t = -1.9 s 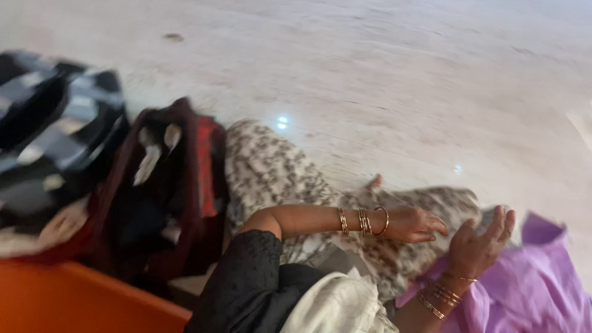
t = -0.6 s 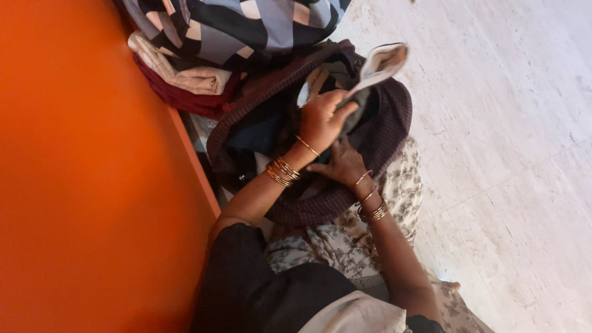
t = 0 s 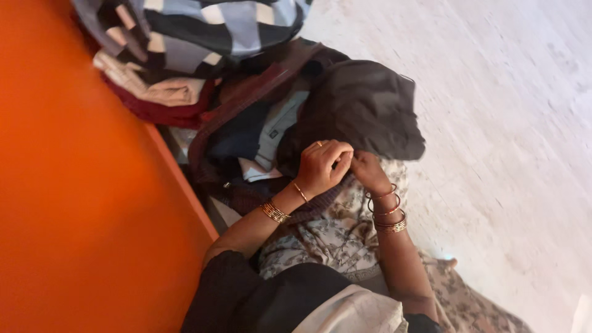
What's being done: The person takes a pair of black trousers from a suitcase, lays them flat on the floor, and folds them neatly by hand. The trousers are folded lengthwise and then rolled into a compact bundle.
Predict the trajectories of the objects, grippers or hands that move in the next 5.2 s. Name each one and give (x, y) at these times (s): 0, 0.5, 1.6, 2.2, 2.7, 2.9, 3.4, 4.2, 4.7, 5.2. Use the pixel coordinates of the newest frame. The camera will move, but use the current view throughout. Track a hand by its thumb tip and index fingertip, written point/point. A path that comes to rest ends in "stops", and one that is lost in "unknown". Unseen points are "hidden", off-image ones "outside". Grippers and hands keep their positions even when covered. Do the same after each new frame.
black trousers: (356, 111) (375, 101) (584, 206) (492, 191) (498, 185) (492, 181) (486, 179) (520, 212) (447, 250) outside
left hand: (350, 152)/(348, 150) (339, 140)/(327, 112) (560, 160)/(550, 148) (445, 170)/(440, 162) (460, 196)/(454, 197) (456, 206)/(448, 196) (449, 199)/(441, 193) (460, 44)/(476, 53) (462, 233)/(464, 232) outside
right hand: (347, 157)/(346, 162) (376, 156)/(405, 130) outside (457, 230)/(463, 241) (476, 208)/(476, 206) (444, 211)/(453, 207) (440, 205)/(431, 206) outside (467, 258)/(476, 252) outside

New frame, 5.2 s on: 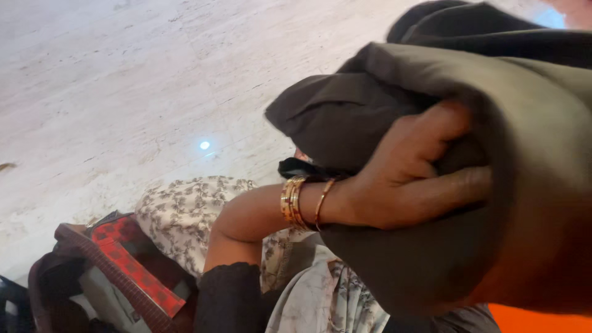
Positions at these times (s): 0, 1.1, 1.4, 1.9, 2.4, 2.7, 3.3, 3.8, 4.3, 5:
black trousers: (453, 148) (435, 159) (428, 147) (328, 147) (327, 157) (336, 159) (278, 161) (278, 153) (347, 29) (253, 133)
left hand: (482, 179)/(477, 136) (392, 180)/(394, 167) (385, 184)/(396, 165) (205, 144)/(228, 135) (300, 183)/(283, 154) (301, 191)/(298, 176) (182, 176)/(179, 174) (167, 128)/(164, 115) (113, 32)/(115, 23) (222, 172)/(206, 160)
right hand: (425, 106)/(432, 85) (498, 173)/(520, 180) (474, 127)/(469, 136) (247, 210)/(238, 201) (367, 179)/(372, 145) (383, 138)/(380, 127) (300, 148)/(298, 129) (337, 86)/(334, 73) outside (292, 164)/(283, 142)

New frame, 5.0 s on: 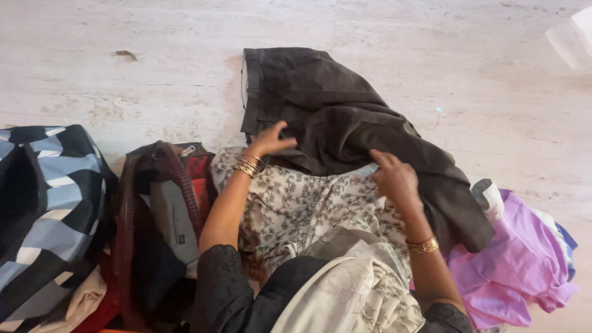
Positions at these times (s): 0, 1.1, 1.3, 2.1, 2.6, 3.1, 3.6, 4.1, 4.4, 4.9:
black trousers: (356, 130) (362, 110) (353, 105) (327, 91) (327, 90) (340, 96) (340, 103) (336, 82) (334, 79) (341, 77)
left hand: (296, 143)/(285, 122) (242, 126)/(234, 115) (278, 111)/(269, 95) (243, 91)/(236, 77) (300, 138)/(299, 121) (296, 138)/(295, 121) (294, 143)/(287, 126) (286, 88)/(278, 72) (278, 68)/(266, 55) (253, 75)/(244, 65)
right hand: (371, 175)/(375, 149) (468, 160)/(473, 147) (410, 133)/(419, 120) (336, 135)/(350, 123) (441, 120)/(445, 123) (505, 169)/(532, 163) (493, 102)/(497, 105) (407, 86)/(423, 77) (403, 81)/(420, 71) (449, 114)/(452, 107)

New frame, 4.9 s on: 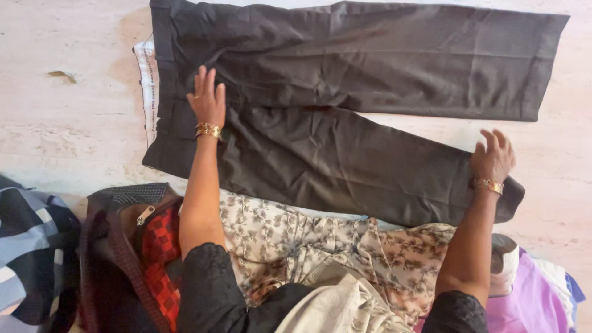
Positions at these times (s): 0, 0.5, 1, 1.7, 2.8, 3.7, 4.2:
black trousers: (342, 106) (351, 114) (334, 113) (344, 127) (348, 112) (346, 121) (347, 120)
left hand: (224, 84)/(213, 68) (201, 149)/(182, 136) (195, 161)/(175, 142) (279, 173)/(267, 154) (269, 160)/(258, 143) (269, 163)/(258, 146) (271, 152)/(260, 134)
right hand: (477, 143)/(482, 134) (545, 147)/(574, 138) (418, 206)/(434, 190) (317, 182)/(327, 162) (568, 155)/(591, 153) (527, 195)/(550, 198) (472, 150)/(478, 150)

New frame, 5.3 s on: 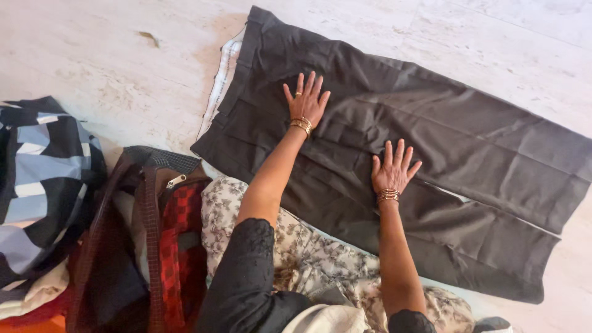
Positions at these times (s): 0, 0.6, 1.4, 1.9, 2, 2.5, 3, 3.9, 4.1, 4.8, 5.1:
left hand: (328, 93)/(320, 76) (353, 141)/(351, 117) (342, 121)/(341, 103) (313, 36)/(308, 35) (317, 39)/(307, 28) (367, 121)/(367, 97) (365, 117)/(365, 94) (329, 160)/(327, 139) (328, 157)/(326, 137) (327, 159)/(326, 139) (321, 164)/(319, 144)
right hand: (375, 157)/(390, 141) (412, 173)/(430, 161) (473, 148)/(502, 148) (479, 152)/(510, 152) (481, 156)/(511, 156) (381, 126)/(405, 110) (519, 177)/(552, 176) (540, 292)/(554, 300) (587, 282)/(586, 288) (545, 290)/(568, 291) (536, 258)/(541, 257)

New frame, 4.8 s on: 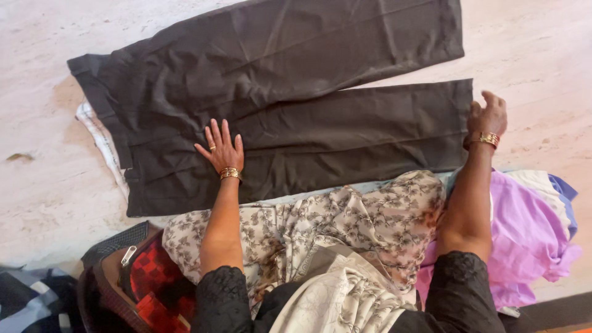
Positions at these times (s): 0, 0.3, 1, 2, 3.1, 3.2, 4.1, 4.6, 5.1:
black trousers: (282, 102) (279, 105) (270, 103) (262, 93) (249, 103) (251, 106) (278, 92) (278, 99) (267, 92)
left hand: (238, 135)/(223, 120) (236, 143)/(220, 129) (208, 156)/(192, 145) (138, 145)/(117, 153) (175, 104)/(151, 94) (181, 108)/(159, 98) (252, 102)/(236, 83) (242, 108)/(226, 89) (168, 72)/(152, 67)
right hand: (471, 104)/(486, 91) (448, 84)/(450, 80) (298, 117)/(301, 96) (303, 107)/(305, 88) (302, 108)/(303, 90) (302, 108)/(302, 90) (329, 69)/(342, 45) (275, 86)/(280, 63) (278, 83)/(283, 60)

